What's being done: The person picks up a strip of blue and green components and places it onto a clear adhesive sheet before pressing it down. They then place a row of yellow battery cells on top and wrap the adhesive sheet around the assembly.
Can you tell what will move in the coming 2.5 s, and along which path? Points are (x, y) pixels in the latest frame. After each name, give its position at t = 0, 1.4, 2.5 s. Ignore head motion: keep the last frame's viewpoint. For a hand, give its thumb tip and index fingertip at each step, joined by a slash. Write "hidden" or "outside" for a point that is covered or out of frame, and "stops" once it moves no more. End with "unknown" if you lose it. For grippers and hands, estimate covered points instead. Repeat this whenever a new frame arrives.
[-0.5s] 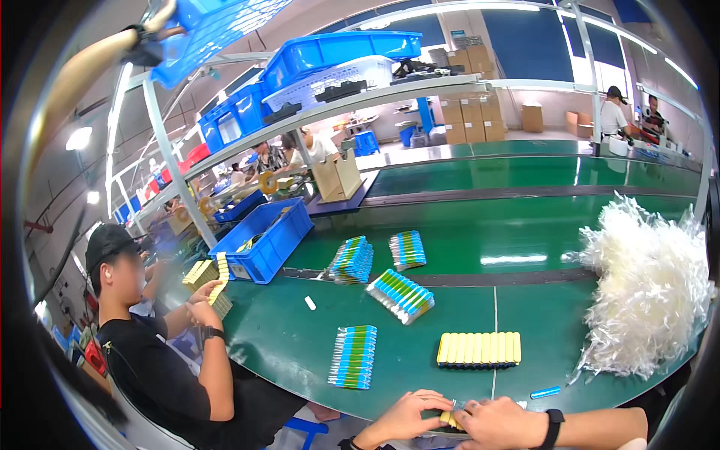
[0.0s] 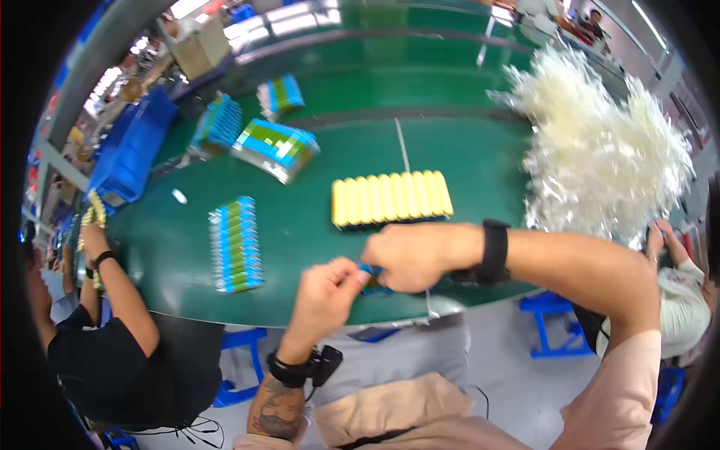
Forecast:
blue and green strip with yellow backing: (377, 279) (411, 285) (420, 282)
right hand: (385, 282)/(384, 274) (420, 286)/(429, 281) (426, 285)/(455, 273)

